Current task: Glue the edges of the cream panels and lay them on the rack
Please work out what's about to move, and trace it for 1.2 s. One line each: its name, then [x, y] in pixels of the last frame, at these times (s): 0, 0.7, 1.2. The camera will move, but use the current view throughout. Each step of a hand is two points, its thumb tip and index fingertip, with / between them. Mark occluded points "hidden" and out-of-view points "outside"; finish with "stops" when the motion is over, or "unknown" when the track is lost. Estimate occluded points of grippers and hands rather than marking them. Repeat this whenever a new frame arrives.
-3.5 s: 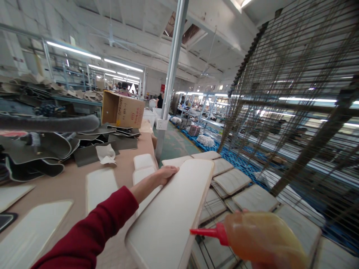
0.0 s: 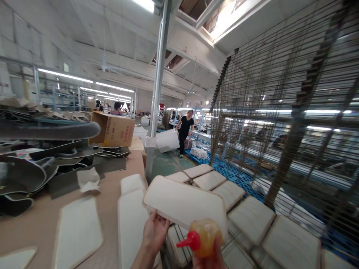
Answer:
glue bottle with red nozzle: [204, 238] [231, 237] [253, 236]
cream rounded panel: [185, 205] [178, 209] [152, 221]
left hand: [158, 210]/[159, 208] [183, 194]/[183, 189] [167, 203]/[173, 197]

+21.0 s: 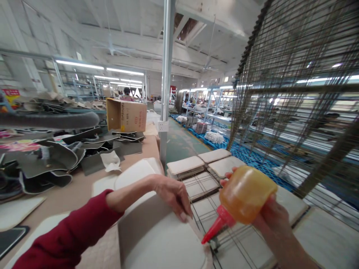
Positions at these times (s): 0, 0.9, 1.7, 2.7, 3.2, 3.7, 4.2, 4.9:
glue bottle with red nozzle: [246, 196] [237, 189] [247, 199] [247, 211] [251, 212] [245, 207] [240, 203] [234, 206]
cream rounded panel: [157, 239] [153, 226] [152, 218] [146, 217] [145, 214] [152, 215] [157, 213] [156, 218]
left hand: [186, 227]/[192, 228] [178, 212]/[180, 215] [175, 192]/[168, 197] [169, 184]/[165, 190] [165, 178]/[164, 183] [166, 176]/[164, 181] stops
right hand: [272, 193]/[238, 171] [255, 183]/[238, 170] [260, 201]/[252, 183] [260, 214]/[247, 194] [268, 216]/[251, 197] unknown

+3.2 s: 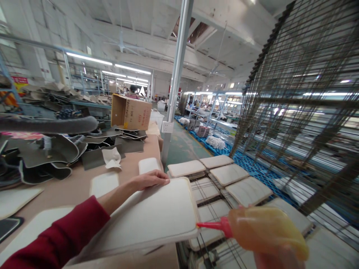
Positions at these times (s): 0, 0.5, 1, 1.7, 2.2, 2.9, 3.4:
glue bottle with red nozzle: [265, 231] [257, 224] [251, 218] [242, 220] [242, 226] [243, 232] [242, 233]
cream rounded panel: [147, 219] [154, 220] [159, 219] [157, 223] [158, 226] [162, 220] [162, 216]
left hand: [170, 182]/[168, 187] [171, 180]/[168, 184] [170, 179]/[167, 182] [169, 178]/[166, 183] [171, 176]/[168, 180] [169, 173]/[169, 176] [164, 171]/[166, 173]

